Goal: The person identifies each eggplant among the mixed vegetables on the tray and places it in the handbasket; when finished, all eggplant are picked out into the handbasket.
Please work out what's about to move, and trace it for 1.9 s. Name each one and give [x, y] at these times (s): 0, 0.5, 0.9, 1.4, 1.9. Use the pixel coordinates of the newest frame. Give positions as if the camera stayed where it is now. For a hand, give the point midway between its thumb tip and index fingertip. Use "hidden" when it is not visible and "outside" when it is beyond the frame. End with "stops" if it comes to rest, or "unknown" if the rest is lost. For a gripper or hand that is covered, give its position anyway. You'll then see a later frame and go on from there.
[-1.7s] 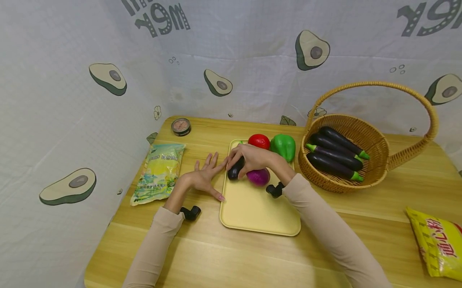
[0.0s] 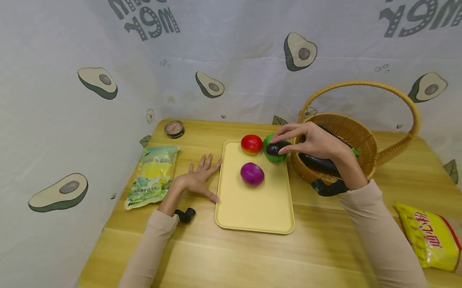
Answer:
dark purple eggplant: [284, 148] [298, 134] [322, 136] [325, 146] [327, 151]
right hand: [286, 148] [302, 133] [325, 131] [330, 138] [326, 142]

